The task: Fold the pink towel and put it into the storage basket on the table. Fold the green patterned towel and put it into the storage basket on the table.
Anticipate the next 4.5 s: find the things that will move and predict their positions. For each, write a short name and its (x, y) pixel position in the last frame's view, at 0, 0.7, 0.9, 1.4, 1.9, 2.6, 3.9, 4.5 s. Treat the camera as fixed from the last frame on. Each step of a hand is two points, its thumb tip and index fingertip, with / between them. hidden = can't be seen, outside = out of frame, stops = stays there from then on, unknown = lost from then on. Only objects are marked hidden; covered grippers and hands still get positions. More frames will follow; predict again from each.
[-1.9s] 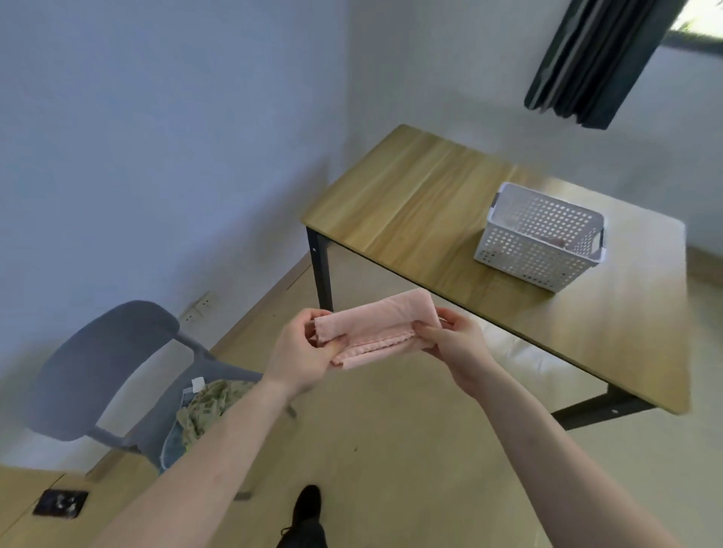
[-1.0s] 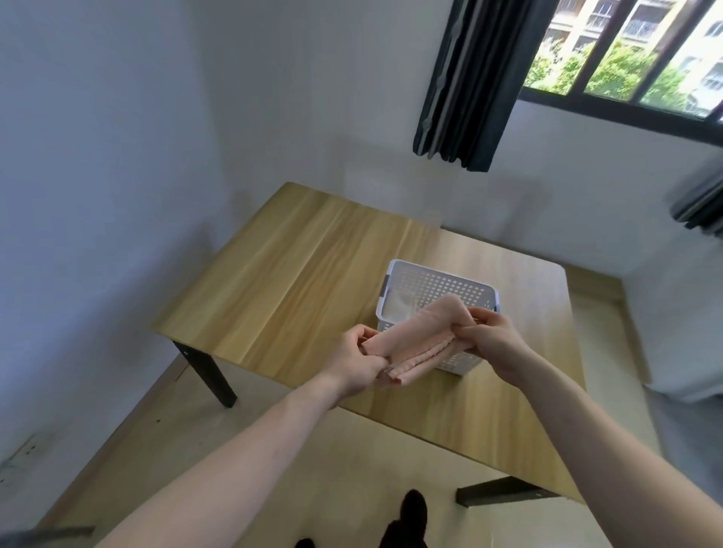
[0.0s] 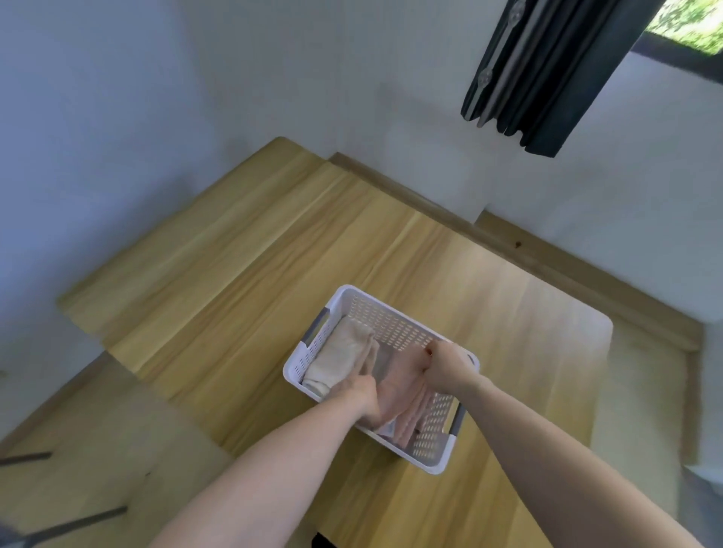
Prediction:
pink towel: (404, 390) (402, 388) (391, 401) (396, 405) (396, 405) hidden hidden hidden
left hand: (382, 421)/(368, 401) (380, 413)/(383, 401) (347, 404)/(363, 390) outside outside outside outside outside
right hand: (438, 371)/(432, 367) (418, 402)/(409, 396) (411, 393)/(398, 381) (134, 541)/(131, 510) outside outside outside outside

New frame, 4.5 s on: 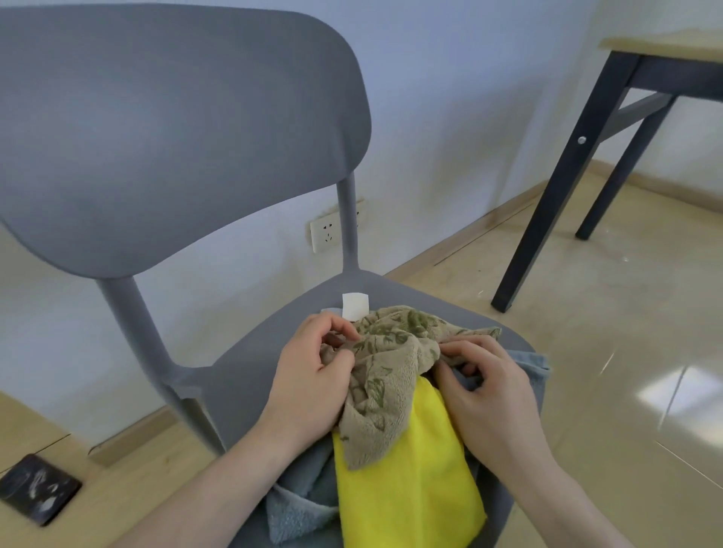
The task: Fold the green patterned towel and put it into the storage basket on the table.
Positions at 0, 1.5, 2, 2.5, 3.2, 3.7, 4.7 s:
green patterned towel: (386, 367) (526, 406) (479, 450) (469, 519) outside outside (391, 419)

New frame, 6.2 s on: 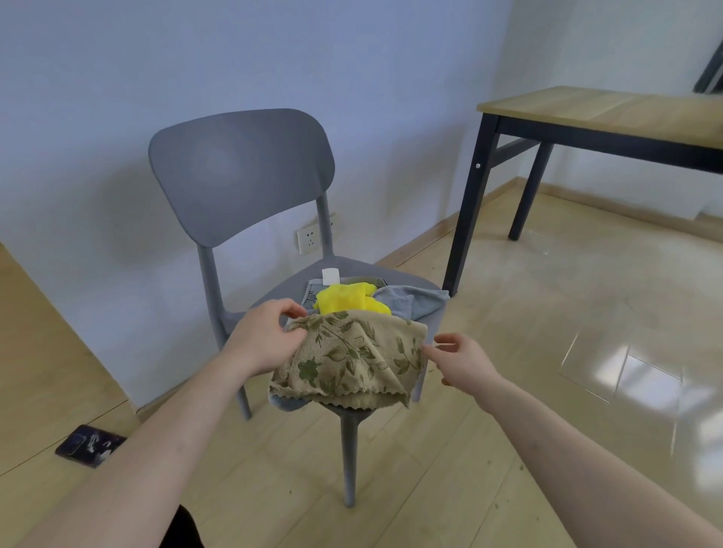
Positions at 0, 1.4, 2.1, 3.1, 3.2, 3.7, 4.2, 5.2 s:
green patterned towel: (350, 359) (383, 350) (370, 346) (332, 355) (331, 355) (338, 328) (341, 345) (353, 331)
left hand: (305, 326)/(311, 315) (365, 336)/(359, 337) (346, 361)/(355, 353) (308, 326)/(312, 307) (306, 325)/(316, 307) (306, 303)/(318, 295) (303, 343)/(316, 337) (329, 315)/(325, 312)
right hand: (422, 343)/(434, 340) (428, 327)/(428, 326) (427, 304)/(423, 299) (351, 317)/(367, 305) (352, 319)/(365, 305) (383, 300)/(376, 290) (386, 343)/(379, 336) (377, 337)/(382, 334)

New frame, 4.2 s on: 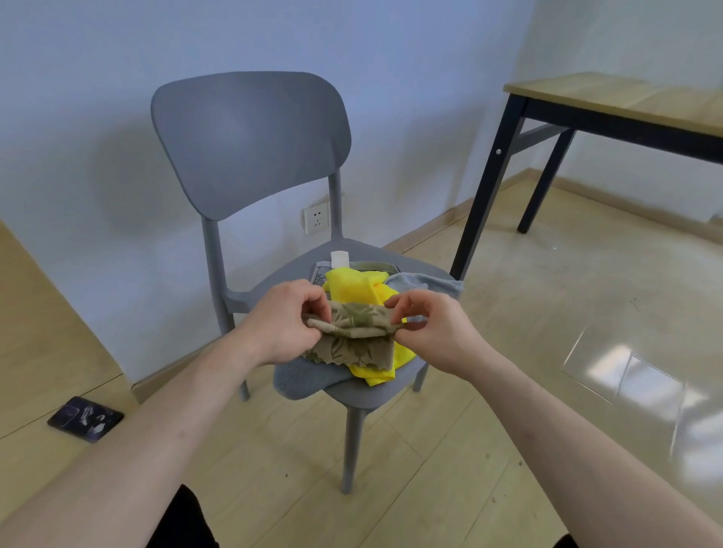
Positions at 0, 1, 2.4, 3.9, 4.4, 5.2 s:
green patterned towel: (354, 333) (367, 320) outside outside outside outside
left hand: (312, 329)/(328, 324) (342, 301)/(338, 297) outside outside outside outside
right hand: (401, 335)/(395, 327) (393, 328)/(397, 324) outside outside outside outside

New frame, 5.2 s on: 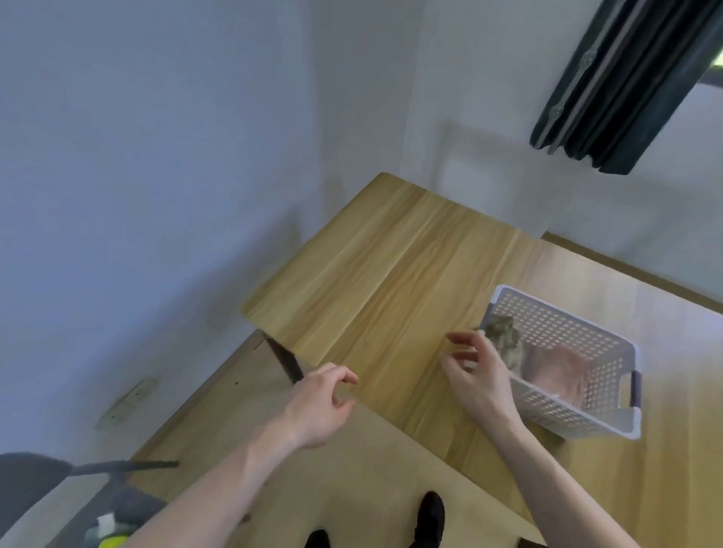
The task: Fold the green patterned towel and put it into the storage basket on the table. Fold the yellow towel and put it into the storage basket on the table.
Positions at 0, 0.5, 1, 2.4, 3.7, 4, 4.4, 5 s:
yellow towel: (113, 542) (113, 542) (113, 542) outside outside outside outside outside
left hand: (353, 396)/(358, 380) outside outside outside outside outside outside outside
right hand: (447, 353)/(448, 336) outside/(164, 534) outside outside outside outside outside outside

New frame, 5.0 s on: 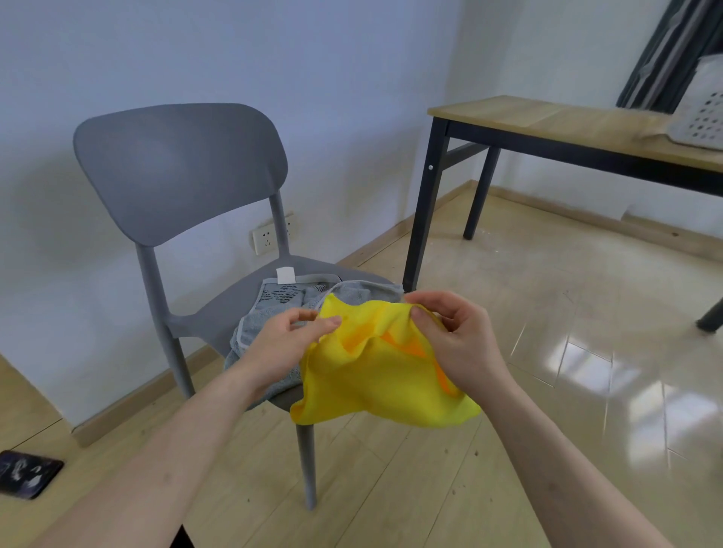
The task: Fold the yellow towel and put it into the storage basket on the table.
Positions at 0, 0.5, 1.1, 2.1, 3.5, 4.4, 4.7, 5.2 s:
yellow towel: (378, 364) (354, 382) (336, 389) (315, 335) (312, 350) stops
left hand: (339, 317)/(331, 318) (302, 303)/(312, 311) (257, 280)/(258, 312) (236, 233)/(251, 238) (235, 352)/(248, 359) (272, 316)/(265, 328) (262, 308)/(260, 303) (262, 314)/(268, 304)
right hand: (415, 310)/(406, 299) (410, 321)/(414, 308) (445, 312)/(440, 318) (427, 235)/(410, 246) (417, 365)/(404, 368) (379, 311)/(388, 294) (375, 308)/(379, 294) (370, 314)/(373, 311)

